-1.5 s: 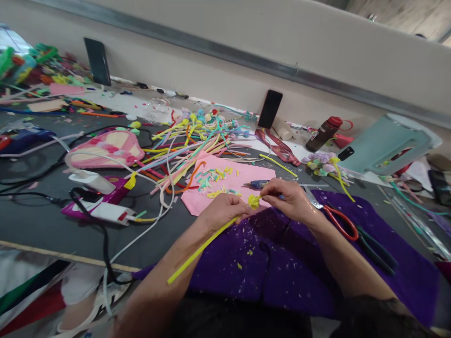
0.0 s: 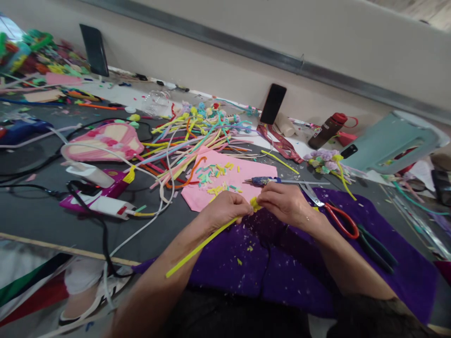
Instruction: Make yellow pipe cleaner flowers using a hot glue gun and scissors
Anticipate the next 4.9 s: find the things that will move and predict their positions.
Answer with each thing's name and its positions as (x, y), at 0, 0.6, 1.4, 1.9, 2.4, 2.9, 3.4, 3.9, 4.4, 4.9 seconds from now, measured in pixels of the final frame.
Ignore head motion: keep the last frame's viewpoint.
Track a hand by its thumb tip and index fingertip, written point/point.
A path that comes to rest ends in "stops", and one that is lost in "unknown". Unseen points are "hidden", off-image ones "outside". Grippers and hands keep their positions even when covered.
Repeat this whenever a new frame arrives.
yellow pipe cleaner flower: (217, 233) (217, 225) (218, 228) (217, 231) (219, 228) (217, 223) (215, 218) (211, 220) (235, 218) (256, 215)
left hand: (253, 210)/(250, 218) (250, 200)/(247, 211) (254, 207)/(250, 217) (253, 210)/(249, 218) (255, 204)/(250, 216) (250, 197)/(250, 208) (247, 194)/(249, 202) (241, 185)/(244, 191) (247, 186)/(244, 199) (247, 186)/(248, 187)
right hand: (265, 203)/(257, 205) (270, 193)/(260, 187) (266, 195)/(257, 189) (265, 201)/(254, 198) (267, 201)/(255, 198) (272, 192)/(260, 186) (275, 184)/(267, 181) (264, 192)/(257, 190) (243, 200)/(244, 204) (252, 191)/(252, 198)

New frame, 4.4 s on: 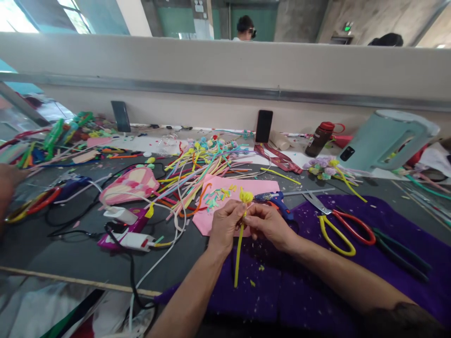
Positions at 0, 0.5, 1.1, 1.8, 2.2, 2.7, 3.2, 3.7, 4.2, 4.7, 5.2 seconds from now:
yellow pipe cleaner flower: (240, 237) (259, 232) (263, 237) (257, 238) (251, 232) (247, 240) (250, 239) (253, 235) (260, 235) stops
left hand: (246, 206)/(246, 217) (247, 206)/(250, 206) (243, 204)/(244, 208) (250, 211)/(251, 214) (249, 209)/(247, 211) (253, 214)/(249, 220) (255, 212)/(253, 223) (249, 209)/(244, 213) (246, 207)/(247, 208) stops
right hand: (244, 219)/(247, 222) (252, 210)/(253, 216) (253, 212)/(253, 219) (252, 217)/(251, 228) (255, 209)/(255, 213) (256, 211)/(253, 213) (255, 210)/(257, 216) (249, 216)/(250, 216) (250, 216)/(254, 220) (249, 218)/(254, 222) (248, 219)/(253, 222)

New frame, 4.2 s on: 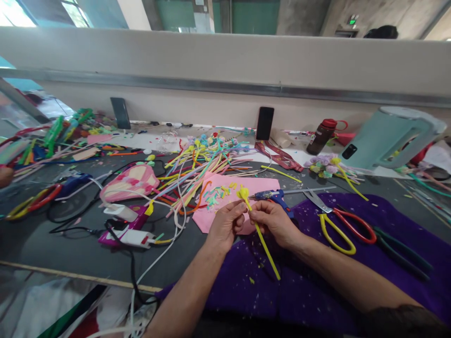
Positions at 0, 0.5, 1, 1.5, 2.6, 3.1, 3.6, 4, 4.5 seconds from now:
yellow pipe cleaner flower: (259, 233) (258, 234) (257, 235) (259, 232) (254, 232) (255, 232) (250, 235) (257, 231) (270, 227)
left hand: (246, 205)/(247, 207) (246, 205)/(248, 207) (245, 204)/(247, 207) (247, 206)/(250, 210) (250, 211)/(249, 210) (252, 214)/(252, 214) (253, 214)/(250, 216) (255, 212)/(251, 214) (253, 211)/(248, 204)
right hand: (250, 214)/(254, 218) (249, 217)/(254, 220) (248, 217)/(253, 220) (250, 216)/(255, 219) (261, 207)/(258, 203) (256, 213)/(256, 208) (253, 211)/(253, 208) (257, 205)/(262, 211) (257, 209)/(263, 212)

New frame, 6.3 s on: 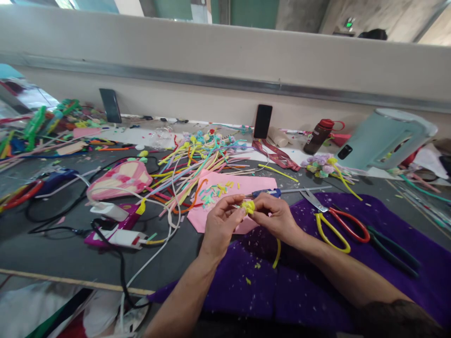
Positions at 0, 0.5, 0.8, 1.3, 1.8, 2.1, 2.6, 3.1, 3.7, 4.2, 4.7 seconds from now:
yellow pipe cleaner flower: (271, 229) (270, 229) (271, 229) (271, 230) (266, 227) (261, 230) (246, 237) (251, 236) (251, 237) (250, 234) (244, 238)
left hand: (246, 209)/(243, 199) (244, 207)/(243, 199) (237, 203)/(236, 195) (245, 206)/(240, 198) (253, 210)/(250, 208) (251, 208)/(249, 209) (242, 204)/(245, 210) (242, 204)/(243, 205) (243, 204)/(244, 206) (244, 205)/(246, 205) (239, 202)/(242, 203)
right hand: (252, 213)/(253, 218) (252, 214)/(258, 219) (253, 211)/(261, 214) (251, 214)/(258, 217) (253, 206)/(256, 210) (251, 205)/(254, 210) (250, 201)/(253, 208) (244, 211)/(251, 219) (242, 216)/(248, 222) (243, 215)/(248, 222) (278, 204)/(282, 205)

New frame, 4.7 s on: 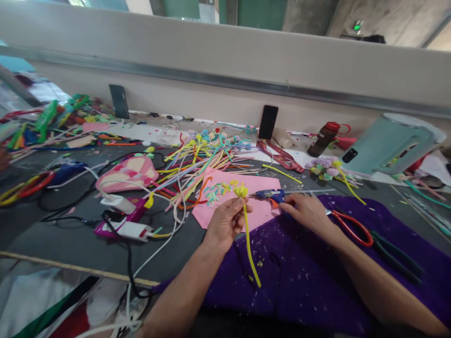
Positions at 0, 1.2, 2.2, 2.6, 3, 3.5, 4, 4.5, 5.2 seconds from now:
yellow pipe cleaner flower: (247, 235) (249, 234) (259, 232) (253, 233) (249, 234) (250, 230) (255, 219) (251, 231) (252, 231)
blue hot glue gun: (275, 196) (288, 191) (291, 197) (288, 201) (278, 197) (279, 198) (275, 199) (276, 199) (273, 201)
left hand: (244, 200)/(246, 201) (239, 200)/(240, 200) (240, 202)/(242, 206) (242, 202)/(240, 206) (239, 200)/(237, 205) (241, 200)/(238, 205) (241, 200)/(241, 200) (241, 201)/(242, 205) (243, 202)/(244, 205)
right hand: (281, 204)/(284, 205) (291, 203)/(286, 202) (295, 211)/(290, 203) (290, 216)/(283, 213) (278, 218)/(268, 208) (280, 219)/(273, 209) stops

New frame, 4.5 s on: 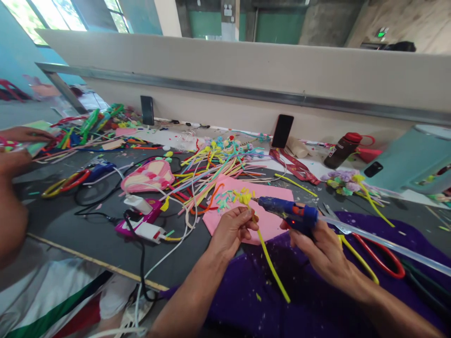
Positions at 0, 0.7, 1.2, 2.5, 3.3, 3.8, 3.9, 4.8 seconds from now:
yellow pipe cleaner flower: (263, 244) (264, 245) (264, 245) (263, 245) (263, 246) (263, 246) (262, 246) (235, 232)
left hand: (254, 212)/(254, 216) (256, 213)/(256, 216) (256, 213)/(257, 217) (254, 212)/(256, 215) (254, 212)/(255, 217) (254, 212)/(255, 216) (254, 212)/(255, 215) (229, 202)/(229, 201)
right hand: (295, 234)/(288, 222) (292, 236)/(287, 225) (290, 235)/(287, 218) (289, 235)/(286, 213) (288, 236)/(285, 215) (289, 236)/(287, 224) (291, 237)/(288, 224) (291, 206)/(290, 209)

